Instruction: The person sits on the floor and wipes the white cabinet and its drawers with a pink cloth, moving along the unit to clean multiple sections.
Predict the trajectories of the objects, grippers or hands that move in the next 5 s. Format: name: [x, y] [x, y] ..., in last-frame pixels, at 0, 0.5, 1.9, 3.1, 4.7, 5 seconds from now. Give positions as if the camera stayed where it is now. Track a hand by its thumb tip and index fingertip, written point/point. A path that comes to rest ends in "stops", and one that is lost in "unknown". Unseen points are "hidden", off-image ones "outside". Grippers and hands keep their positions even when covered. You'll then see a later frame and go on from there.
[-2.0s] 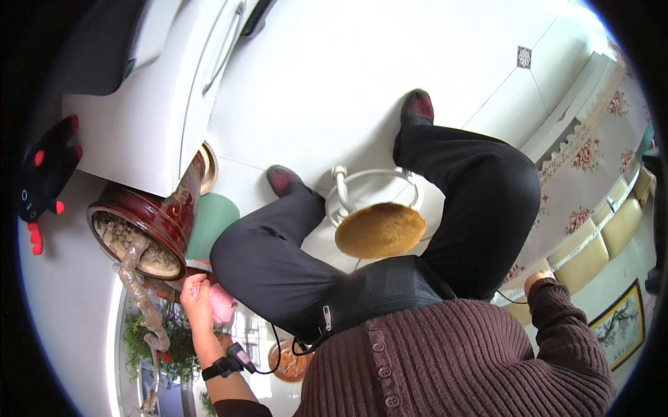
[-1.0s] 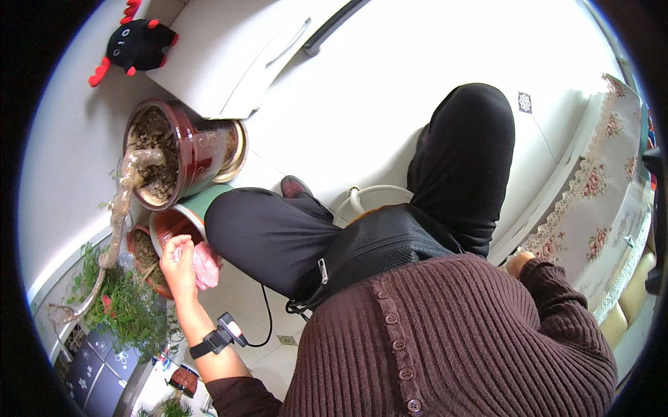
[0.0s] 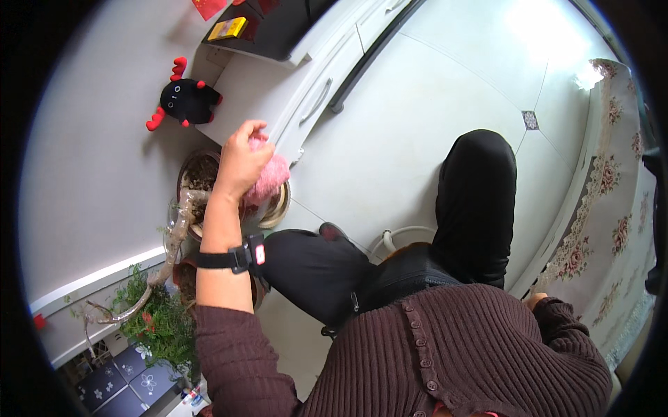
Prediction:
pink cloth: [268, 175] [246, 219] [183, 171] [238, 150] [276, 191] [275, 194]
white-gray wiping cloth: hidden hidden hidden outside [253, 70] [240, 65]
left hand: [268, 145]/[262, 126] [241, 188]/[233, 169] [153, 156]/[153, 150] [211, 129]/[212, 126] [278, 167]/[276, 158] [276, 167]/[273, 158]
right hand: [523, 315]/[527, 311] [531, 305]/[537, 300] [557, 152]/[558, 152] outside [269, 73]/[254, 69] [258, 78]/[246, 75]

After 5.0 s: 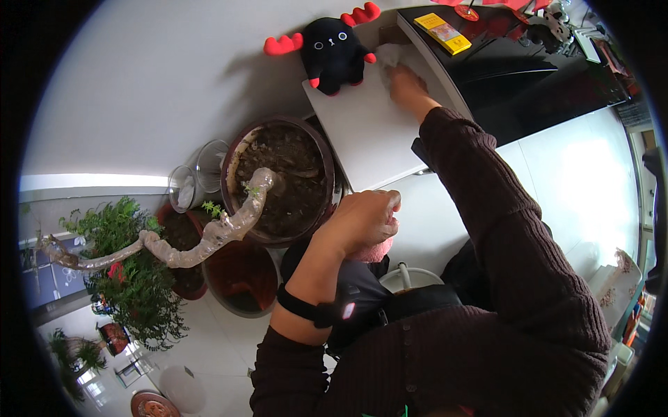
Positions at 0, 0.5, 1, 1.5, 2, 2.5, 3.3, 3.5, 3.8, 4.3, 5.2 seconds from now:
pink cloth: [375, 248] [374, 257] [363, 251] [358, 226] [383, 210] [393, 180] [448, 218] [437, 200] [433, 209] [410, 190] [413, 190]
white-gray wiping cloth: [389, 57] [344, 152] [348, 178] [375, 160] [433, 135] [510, 105] [485, 125] [465, 149] [493, 126] [452, 95] [435, 48]
left hand: [394, 224]/[391, 208] [397, 235]/[396, 221] [386, 225]/[384, 213] [365, 194]/[361, 187] [394, 175]/[386, 171] [391, 138]/[387, 138] [473, 186]/[471, 170] [450, 156]/[450, 144] [452, 169]/[449, 140] [414, 147]/[409, 138] [416, 148]/[410, 138]
right hand: [396, 87]/[386, 72] [377, 153]/[354, 150] [384, 185]/[366, 183] [401, 173]/[381, 161] [441, 158]/[426, 143] [510, 123]/[509, 105] [494, 124]/[490, 101] [480, 172]/[464, 148] [491, 141]/[499, 123] [470, 111]/[460, 99] [450, 67]/[436, 49]

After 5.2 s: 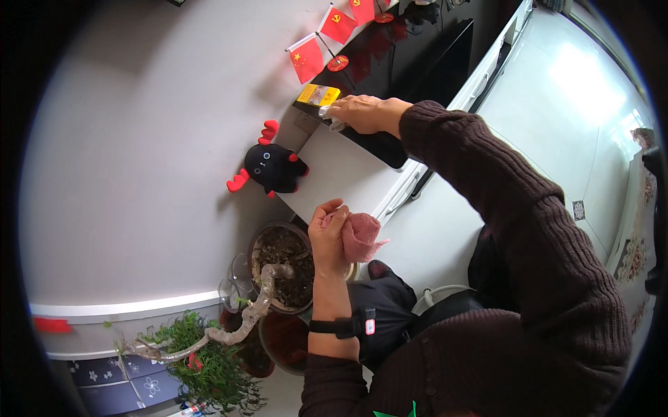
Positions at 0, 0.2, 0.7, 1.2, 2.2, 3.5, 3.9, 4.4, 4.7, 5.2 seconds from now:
pink cloth: [360, 237] [356, 238] [345, 242] [340, 245] [341, 244] [346, 244] [342, 255] [327, 267] [331, 262] [321, 271]
white-gray wiping cloth: [331, 117] [335, 116] [399, 96] [477, 86] [434, 131] [387, 181] [364, 221] [378, 194] [359, 219] [357, 227]
left hand: [344, 208]/[341, 201] [339, 209]/[336, 203] [326, 213]/[324, 208] [319, 217]/[319, 213] [321, 217]/[321, 214] [326, 220]/[322, 219] [317, 233]/[314, 234] [301, 250]/[299, 249] [304, 245]/[302, 244] [293, 254]/[291, 253]
right hand: [349, 122]/[333, 117] [354, 117]/[340, 112] [421, 109]/[405, 100] [469, 85]/[471, 82] [434, 131]/[436, 127] [392, 192]/[388, 187] [377, 216]/[370, 210] [379, 198]/[379, 196] [367, 222]/[366, 218] [363, 234]/[359, 230]

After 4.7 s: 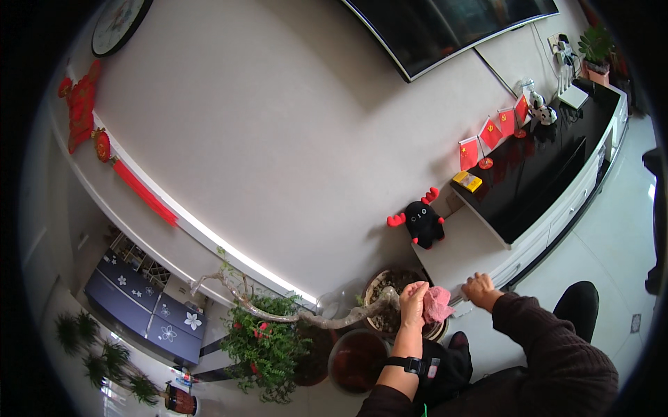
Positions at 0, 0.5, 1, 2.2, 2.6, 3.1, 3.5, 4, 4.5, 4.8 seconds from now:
pink cloth: [437, 304] [429, 305] [421, 305] [419, 303] [419, 304] [420, 303] [426, 299] stops
white-gray wiping cloth: [466, 288] [462, 292] [509, 259] [487, 242] [472, 241] [441, 287] [521, 254] [454, 313] [477, 301] [472, 305]
left hand: [425, 283]/[423, 283] [416, 283]/[414, 283] [410, 283]/[409, 281] [405, 281]/[405, 280] [404, 282]/[404, 282] [407, 281]/[407, 280] [413, 277]/[412, 276] [418, 275]/[418, 274] stops
right hand: [471, 292]/[471, 290] [465, 299]/[462, 295] [506, 268]/[507, 260] [484, 255]/[485, 241] [475, 251]/[469, 245] [445, 300]/[436, 295] [515, 254]/[520, 248] [457, 304]/[463, 300] [476, 295]/[477, 292] [476, 294]/[475, 295]

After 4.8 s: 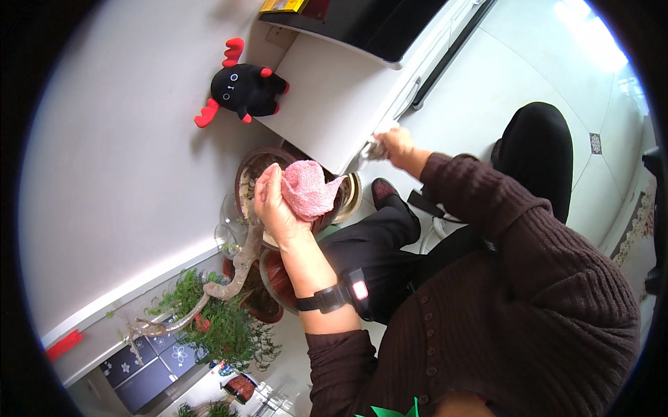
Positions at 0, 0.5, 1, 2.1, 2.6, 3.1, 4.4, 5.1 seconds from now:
pink cloth: [307, 190] [307, 190] [305, 188] [330, 148] [344, 129] [340, 115] [360, 89] [362, 57]
white-gray wiping cloth: [376, 147] [394, 118] [363, 177] [410, 109] [450, 57] [427, 81] [427, 27] [440, 8]
left hand: [275, 168]/[274, 165] [271, 168]/[272, 167] [272, 167]/[273, 163] [301, 121]/[302, 118] [319, 100]/[319, 99] [309, 88]/[309, 89] [327, 58]/[325, 60] [337, 29]/[335, 40]
right hand: [373, 132]/[373, 133] [394, 110]/[404, 106] [365, 162]/[363, 165] [408, 106]/[404, 101] [445, 61]/[445, 51] [426, 68]/[426, 67] [439, 31]/[431, 27] [447, 13]/[441, 8]

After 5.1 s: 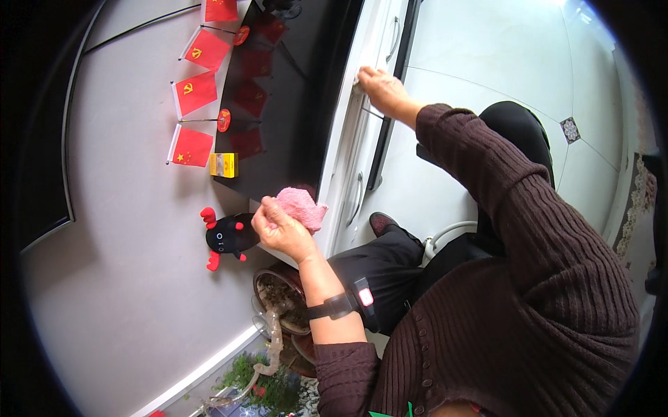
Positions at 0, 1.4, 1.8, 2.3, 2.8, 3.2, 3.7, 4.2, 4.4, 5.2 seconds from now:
pink cloth: [299, 210] [307, 202] [307, 201] [307, 197] [307, 196] [308, 193] [309, 191] [306, 201] [306, 201] [317, 178]
white-gray wiping cloth: [359, 83] [348, 129] [362, 90] [375, 51] [365, 101] [370, 83] [411, 112] [382, 99] [394, 43] [392, 14]
left hand: [268, 197]/[273, 200] [307, 189]/[296, 194] [308, 188]/[297, 193] [310, 184]/[297, 190] [312, 183]/[299, 190] [312, 180]/[300, 189] [312, 178]/[299, 184] [306, 186]/[294, 192] [305, 187]/[293, 193] [314, 163]/[304, 170]
right hand: [368, 86]/[360, 83] [357, 130]/[353, 126] [362, 93]/[362, 89] [375, 56]/[375, 45] [359, 100]/[357, 79] [367, 79]/[365, 72] [403, 119]/[400, 104] [382, 96]/[382, 83] [393, 44]/[395, 35] [391, 18]/[391, 8]

